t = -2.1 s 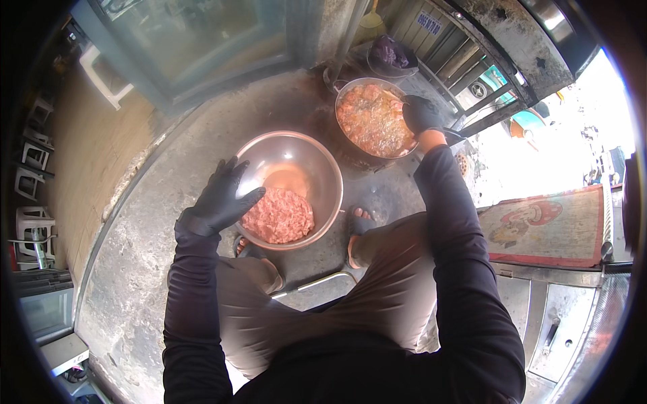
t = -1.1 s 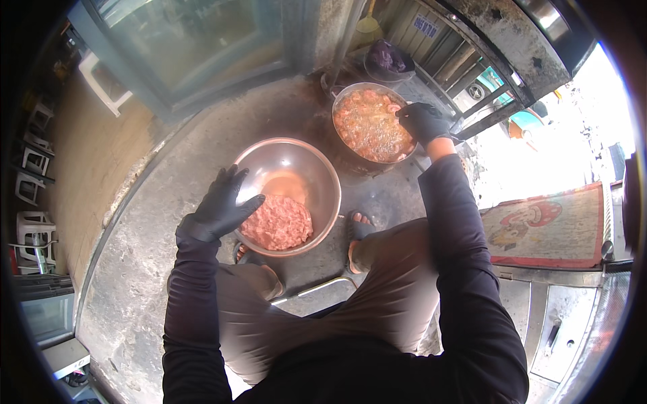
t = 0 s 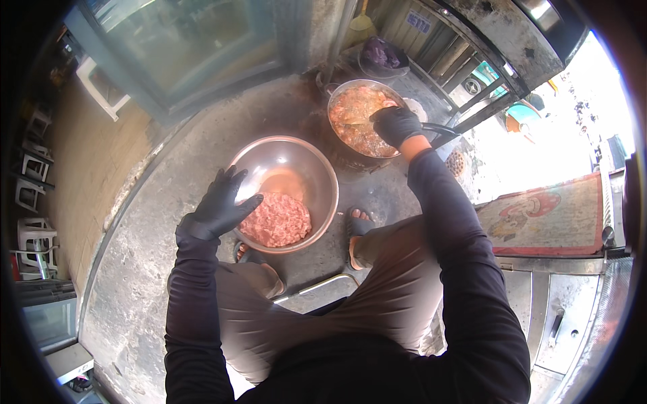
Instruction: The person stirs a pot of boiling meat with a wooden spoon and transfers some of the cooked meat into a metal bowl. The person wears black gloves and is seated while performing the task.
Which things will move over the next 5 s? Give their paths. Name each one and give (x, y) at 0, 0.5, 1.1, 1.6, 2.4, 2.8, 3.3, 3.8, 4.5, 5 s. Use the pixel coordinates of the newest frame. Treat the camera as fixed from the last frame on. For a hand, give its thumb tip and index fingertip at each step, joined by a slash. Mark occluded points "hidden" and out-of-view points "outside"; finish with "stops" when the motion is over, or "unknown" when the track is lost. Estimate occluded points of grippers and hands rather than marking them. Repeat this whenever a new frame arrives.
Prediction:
wooden spoon: (360, 123) (359, 113) (369, 119) (372, 108) (404, 134) (399, 136) (397, 134) (382, 132) (399, 140) (400, 131)
right hand: (378, 125)/(377, 122) (382, 117)/(382, 116) (384, 120)/(384, 121) (384, 113)/(381, 112) (414, 137)/(417, 139) (412, 135)/(410, 133) (410, 132)/(407, 131) (403, 134)/(400, 132) (412, 135)/(413, 137) (414, 126)/(414, 122)

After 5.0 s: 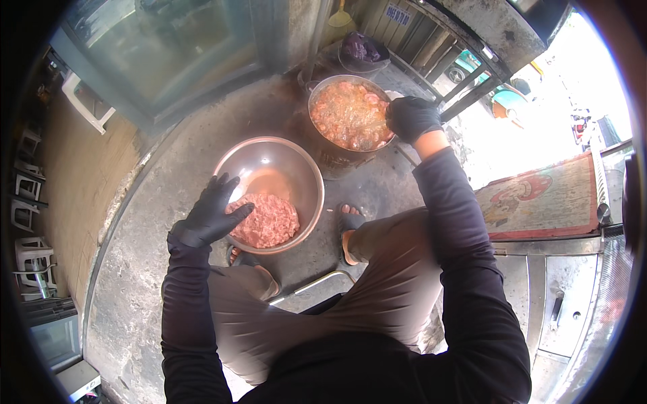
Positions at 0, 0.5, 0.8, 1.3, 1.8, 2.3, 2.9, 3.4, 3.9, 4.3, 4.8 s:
wooden spoon: (382, 123) (380, 127) (381, 127) (373, 124) (372, 120) (370, 114) (376, 114) (360, 112) (361, 105) (356, 105) (355, 105)
right hand: (396, 117)/(396, 113) (392, 125)/(392, 123) (392, 125)/(390, 124) (386, 120)/(385, 120) (384, 119)/(380, 116) (383, 111)/(383, 111) (387, 115)/(388, 114) (375, 111)/(374, 112) (375, 109)/(373, 104) (366, 105)/(367, 105) (369, 107)/(365, 103)

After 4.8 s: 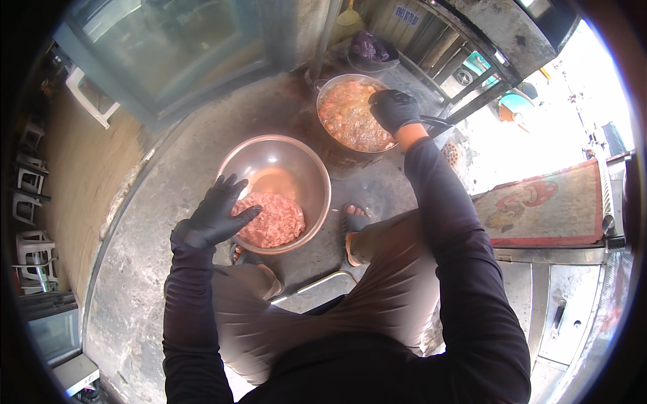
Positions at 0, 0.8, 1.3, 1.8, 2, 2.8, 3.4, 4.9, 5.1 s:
wooden spoon: (364, 105) (368, 102) (357, 100) (365, 92) (366, 90) (361, 90) (363, 96) (354, 98) (361, 101)
right hand: (378, 107)/(374, 104) (377, 104)/(378, 101) (370, 102)/(368, 103) (375, 95)/(376, 92) (377, 93)/(378, 90) (374, 96)/(373, 90) (378, 101)/(377, 96) (372, 101)/(369, 94) (375, 104)/(372, 99)

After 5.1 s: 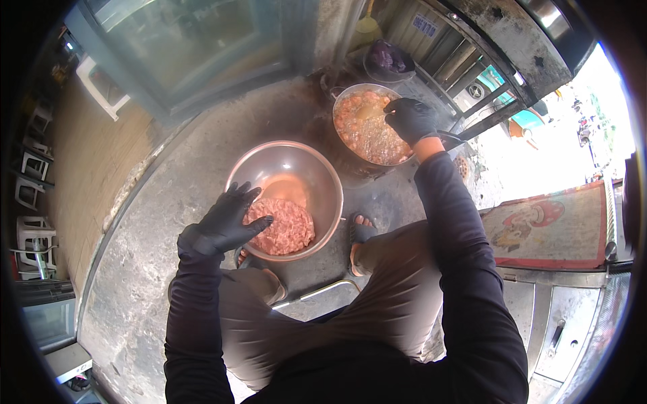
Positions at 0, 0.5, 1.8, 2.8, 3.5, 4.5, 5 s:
wooden spoon: (378, 112) (386, 120) (386, 108) (405, 120) (395, 122) (408, 133) (401, 127)
right hand: (391, 116)/(389, 111) (401, 123)/(400, 118) (397, 118)/(396, 114) (414, 125)/(417, 121) (410, 125)/(412, 118) (420, 124)/(422, 120) (416, 119)/(418, 117)

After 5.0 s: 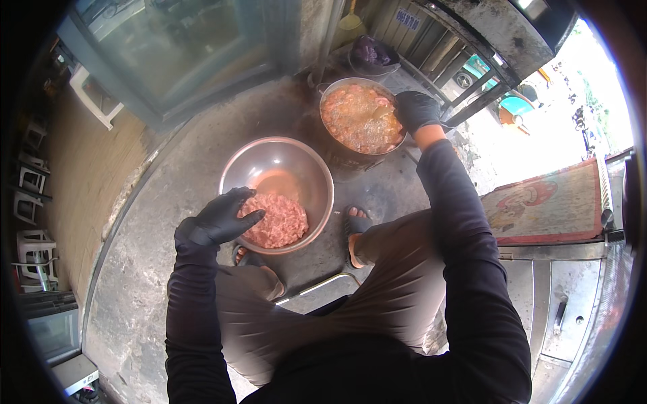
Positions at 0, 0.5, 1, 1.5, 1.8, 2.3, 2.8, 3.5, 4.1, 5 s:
wooden spoon: (387, 117) (387, 123) (393, 118) (404, 122) (404, 124) (403, 121) (399, 121) (399, 109) (405, 111) (401, 134)
right hand: (401, 108)/(403, 106) (405, 120)/(404, 114) (412, 117)/(412, 113) (421, 116)/(425, 113) (419, 114)/(422, 115) (418, 113)/(422, 114) (414, 115)/(416, 115) (413, 110)/(412, 106) (420, 111)/(419, 112) (420, 118)/(422, 118)

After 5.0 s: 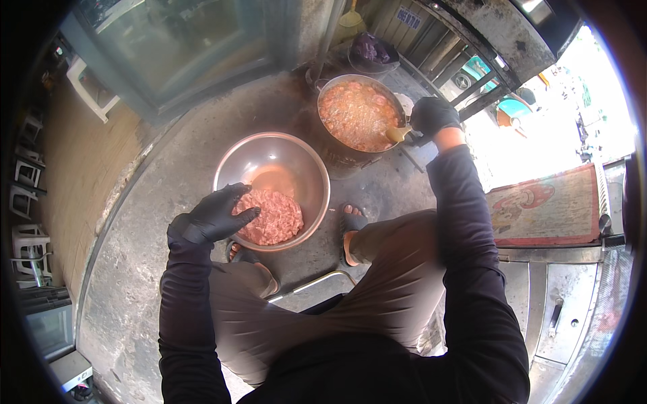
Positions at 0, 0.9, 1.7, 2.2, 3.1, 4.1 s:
wooden spoon: (399, 132) (398, 139) (396, 123) (375, 97) (368, 111) (364, 102)
right hand: (419, 117)/(421, 117) (412, 125)/(419, 127) (416, 115)/(419, 112) (393, 106)/(395, 99) (378, 113)/(378, 110) (382, 109)/(382, 102)

